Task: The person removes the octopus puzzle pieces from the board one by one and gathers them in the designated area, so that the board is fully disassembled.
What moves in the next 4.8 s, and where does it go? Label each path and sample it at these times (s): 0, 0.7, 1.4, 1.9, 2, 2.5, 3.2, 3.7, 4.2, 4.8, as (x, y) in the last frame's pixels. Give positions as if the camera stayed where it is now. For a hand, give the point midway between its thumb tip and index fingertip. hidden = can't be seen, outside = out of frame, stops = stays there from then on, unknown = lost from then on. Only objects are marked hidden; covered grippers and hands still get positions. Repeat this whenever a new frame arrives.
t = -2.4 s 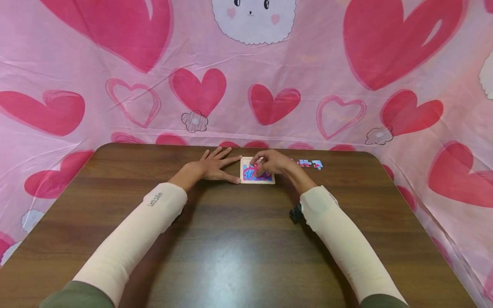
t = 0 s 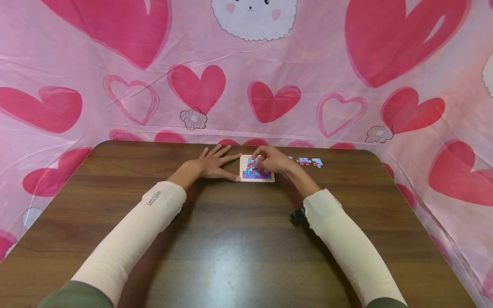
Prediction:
blue and red edge puzzle piece: (253, 163) (258, 164) (275, 166) (286, 171) stops
right hand: (254, 163) (261, 163) (277, 164) (290, 170) (292, 170) (294, 169) (284, 164) (270, 165) (260, 168) (259, 169)

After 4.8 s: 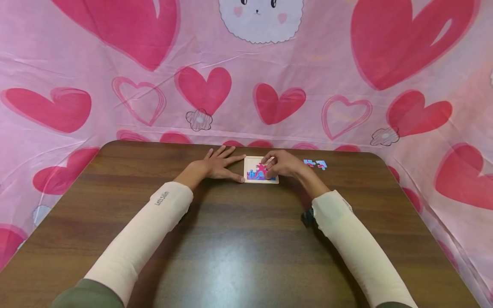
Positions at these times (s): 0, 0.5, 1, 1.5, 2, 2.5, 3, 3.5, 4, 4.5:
pink octopus center puzzle piece: (260, 169) (261, 167) (262, 164) (262, 161) (264, 163) (268, 164) (279, 169) (296, 170) (308, 173) (311, 172)
right hand: (264, 171) (263, 170) (263, 166) (265, 160) (266, 159) (269, 161) (282, 165) (300, 166) (312, 168) (315, 168)

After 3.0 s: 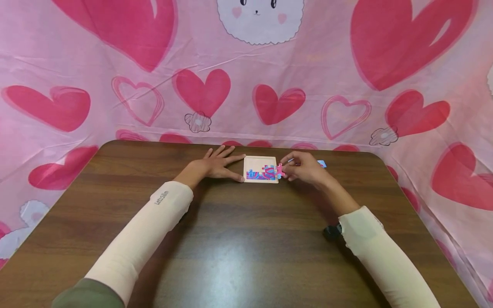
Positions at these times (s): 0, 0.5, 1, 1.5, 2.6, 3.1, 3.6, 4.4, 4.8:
pink octopus center puzzle piece: (280, 170) (297, 172) (308, 174) stops
right hand: (282, 167) (300, 168) (312, 169) (315, 169) (301, 165) (281, 168) (273, 173) stops

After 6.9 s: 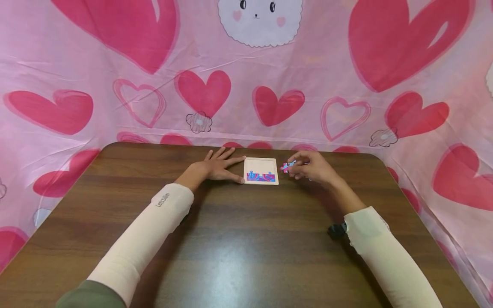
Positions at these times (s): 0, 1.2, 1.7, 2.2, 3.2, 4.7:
pink and blue striped puzzle piece: (288, 166) (320, 171) (323, 173) (324, 176) hidden (324, 176)
right hand: (290, 167) (327, 170) (330, 173) (329, 173) (291, 169) (257, 176)

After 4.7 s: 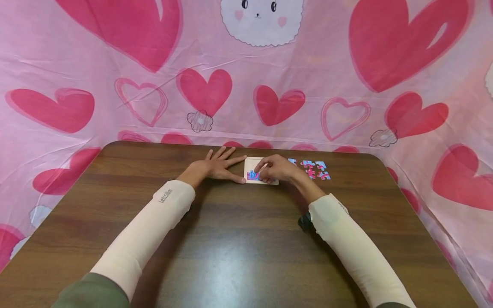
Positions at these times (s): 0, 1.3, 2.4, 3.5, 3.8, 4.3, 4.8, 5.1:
blue and purple corner puzzle piece: (252, 175) (253, 174) (259, 173) (276, 180) (284, 183) (294, 185) stops
right hand: (257, 175) (256, 174) (262, 173) (280, 179) (288, 181) (298, 183) stops

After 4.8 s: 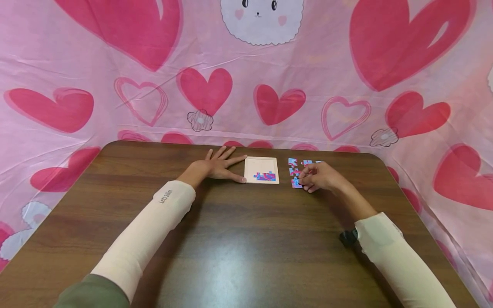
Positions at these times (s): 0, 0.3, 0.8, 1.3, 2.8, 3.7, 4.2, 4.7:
right hand: (301, 182) (300, 181) (287, 177) (272, 174) (267, 174) (265, 172) (267, 174) (276, 174)

